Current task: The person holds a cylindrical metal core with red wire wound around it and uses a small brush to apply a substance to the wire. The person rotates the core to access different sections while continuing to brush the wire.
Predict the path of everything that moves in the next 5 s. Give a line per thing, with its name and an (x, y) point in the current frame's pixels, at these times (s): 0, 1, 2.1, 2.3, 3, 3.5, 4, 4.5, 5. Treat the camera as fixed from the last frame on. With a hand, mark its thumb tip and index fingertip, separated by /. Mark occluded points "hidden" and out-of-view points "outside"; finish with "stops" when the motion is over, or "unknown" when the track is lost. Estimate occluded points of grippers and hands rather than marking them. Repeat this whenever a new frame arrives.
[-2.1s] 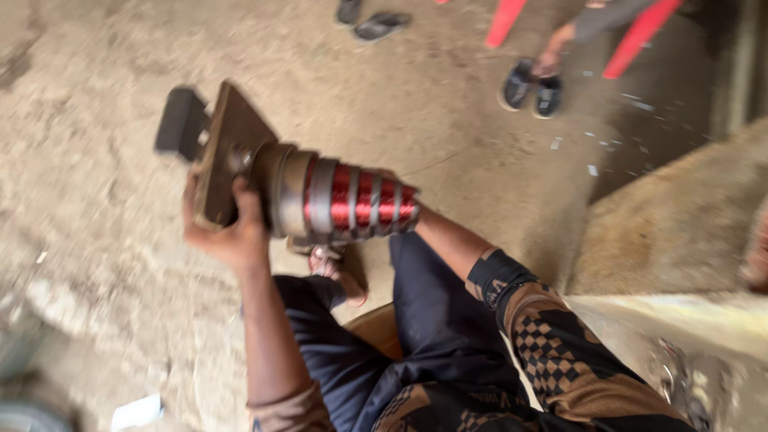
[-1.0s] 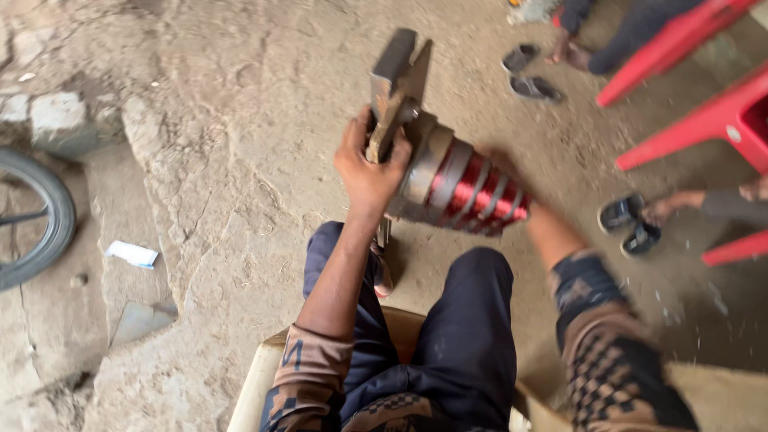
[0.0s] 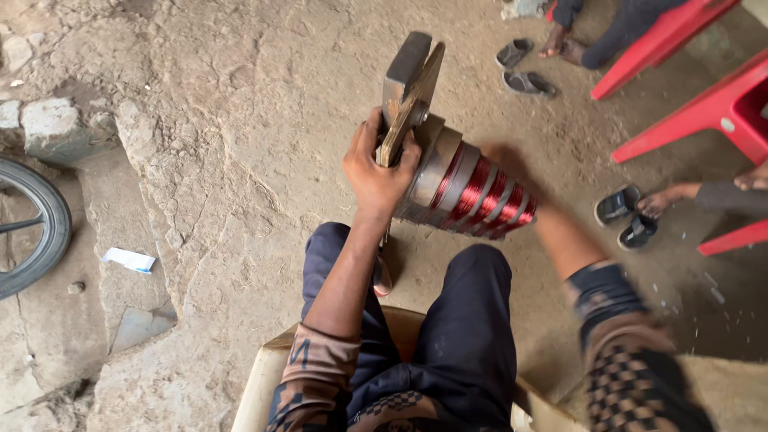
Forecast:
small pink and yellow tool: (407, 263) (404, 271) (396, 281) (395, 283) (481, 117) (487, 129) (480, 115) (483, 132) (458, 185)
left hand: (409, 135)/(383, 105) (400, 136)/(369, 107) (390, 143)/(359, 117) (384, 139)/(352, 117) (409, 145)/(385, 117) stops
right hand: (480, 147)/(471, 132) (410, 283)/(412, 278) (456, 168)/(446, 163) (423, 259)/(412, 257) (496, 135)/(497, 129) (485, 148)/(489, 152) (478, 152)/(483, 155) (468, 162)/(470, 159) (444, 207)/(444, 199)

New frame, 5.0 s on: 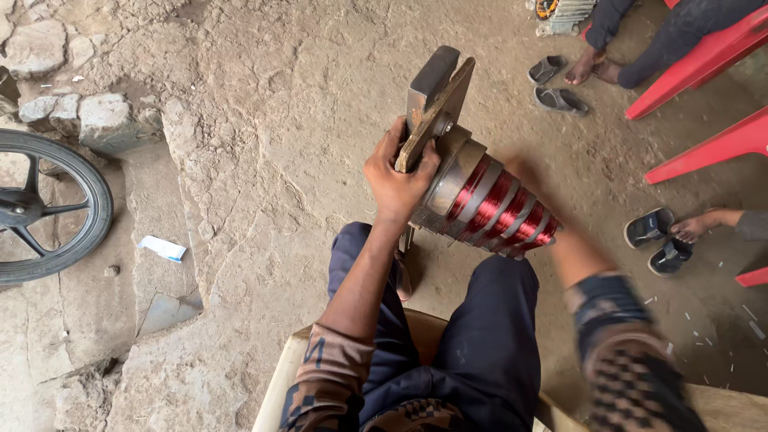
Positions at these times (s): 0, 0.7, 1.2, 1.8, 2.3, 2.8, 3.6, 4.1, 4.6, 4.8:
small pink and yellow tool: (473, 190) (432, 262) (433, 260) (521, 126) (514, 146) (501, 169) (478, 211) (501, 175) (525, 141) (450, 244)
left hand: (429, 146)/(406, 120) (425, 146)/(404, 119) (430, 148)/(407, 118) (438, 150)/(415, 119) (444, 143)/(423, 113) (440, 144)/(420, 113) (439, 148)/(420, 119) (438, 148)/(415, 120) (442, 148)/(422, 118) (442, 143)/(417, 112)
right hand: (457, 211)/(458, 204) (450, 255)/(452, 256) (456, 258)/(450, 252) (520, 149)/(520, 157) (480, 188)/(481, 192) (475, 185)/(476, 184) (485, 210)/(483, 202) (508, 184)/(510, 184) (522, 176)/(519, 174) (465, 221)/(469, 222)

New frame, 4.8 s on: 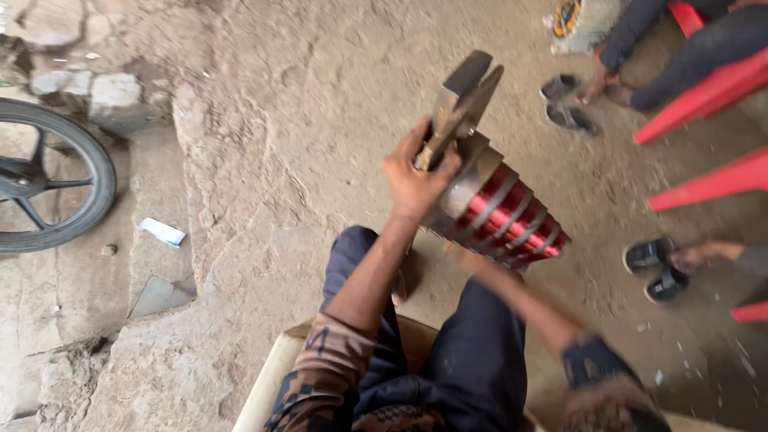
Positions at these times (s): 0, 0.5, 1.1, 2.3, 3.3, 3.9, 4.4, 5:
small pink and yellow tool: (451, 248) (448, 249) (420, 283) (497, 183) (491, 179) (512, 146) (518, 138) hidden
left hand: (451, 146)/(429, 114) (449, 148)/(430, 115) (451, 147)/(431, 117) (447, 153)/(425, 124) (441, 153)/(418, 128) (444, 149)/(422, 120) (444, 144)/(424, 115) (446, 143)/(425, 114)
right hand: (468, 227)/(472, 228) (462, 244)/(456, 239) (436, 288)/(427, 285) (498, 214)/(501, 213) (502, 205)/(504, 207) (507, 180)/(507, 177) (511, 172)/(509, 167) (469, 212)/(466, 206)

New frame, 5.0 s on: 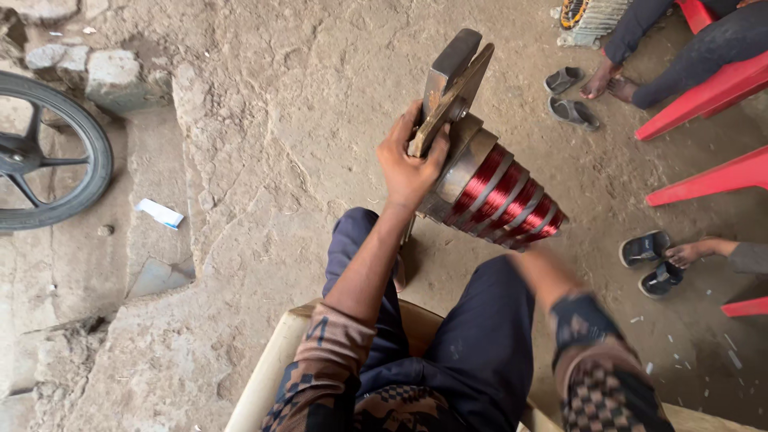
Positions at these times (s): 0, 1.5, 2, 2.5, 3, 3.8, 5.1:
stepped metal winding core with red wire and base plate: (463, 175) (466, 179) (469, 189) (485, 184) (475, 208) (458, 190) (457, 177)
small pink and yellow tool: hidden (509, 141) (426, 284) (465, 233) hidden hidden (406, 287)
left hand: (444, 132)/(423, 102) (444, 147)/(425, 118) (442, 161)/(424, 135) (460, 234)/(437, 152) (443, 236)/(428, 167) (431, 221)/(402, 152) (432, 216)/(394, 153)
right hand: (465, 204)/(463, 198) (516, 166)/(506, 163) (432, 275)/(433, 277) (470, 223)/(467, 224) (491, 176)/(487, 177) (430, 244)/(431, 243) (422, 285)/(413, 273)

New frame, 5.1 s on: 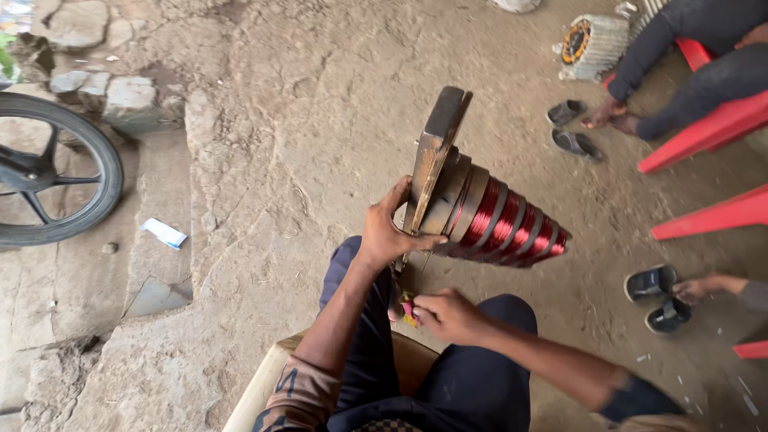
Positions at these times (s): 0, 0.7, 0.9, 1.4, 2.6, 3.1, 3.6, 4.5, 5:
stepped metal winding core with red wire and base plate: (468, 206) (462, 207) (473, 212) (465, 218) (444, 194) (448, 197) (457, 206) (468, 210) (468, 210)
small pink and yellow tool: (409, 311) (484, 217) (483, 199) (481, 157) (405, 301) (401, 297) (404, 301) (458, 217) (492, 164)
left hand: (441, 243)/(408, 177) (438, 242)/(409, 179) (437, 246)/(421, 182) (427, 250)/(410, 188) (414, 154)/(385, 133) (422, 159)/(395, 136) (432, 166)/(406, 141) (443, 172)/(420, 145) (448, 171)/(420, 143)
right hand: (426, 310)/(417, 297) (489, 211)/(483, 203) (479, 182)/(474, 178) (495, 170)/(482, 167) (422, 284)/(418, 279) (420, 278)/(414, 272) (419, 278)/(419, 268) (483, 184)/(482, 183) (481, 171)/(475, 170)

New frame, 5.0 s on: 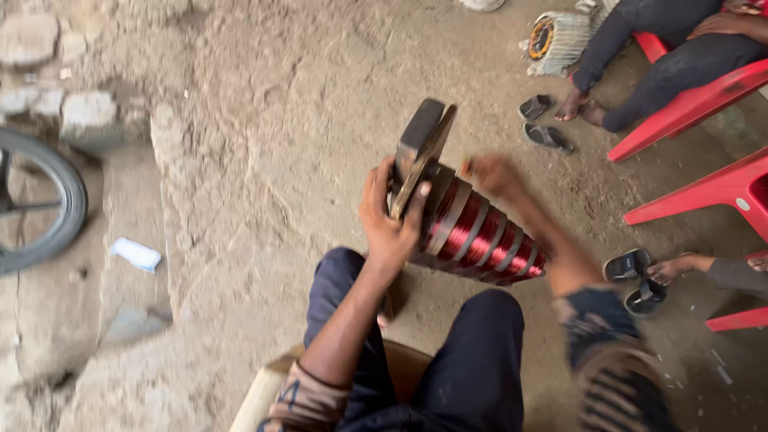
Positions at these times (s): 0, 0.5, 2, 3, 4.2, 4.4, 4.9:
stepped metal winding core with red wire and base plate: (450, 221) (451, 222) (453, 235) (463, 217) (360, 252) (403, 189) (444, 169)
small pink and yellow tool: (468, 167) (473, 171) (516, 181) (382, 388) (394, 288) (395, 275) (415, 287)
left hand: (427, 183)/(396, 156) (430, 187)/(401, 159) (444, 203)/(411, 172) (464, 216)/(408, 162) (348, 292)/(311, 230) (396, 194)/(340, 142) (444, 157)/(379, 120)
right hand: (459, 175)/(452, 174) (464, 183)/(460, 183) (525, 201)/(511, 182) (391, 385)/(385, 388) (410, 255)/(405, 265) (392, 259)/(388, 267) (432, 279)/(420, 282)

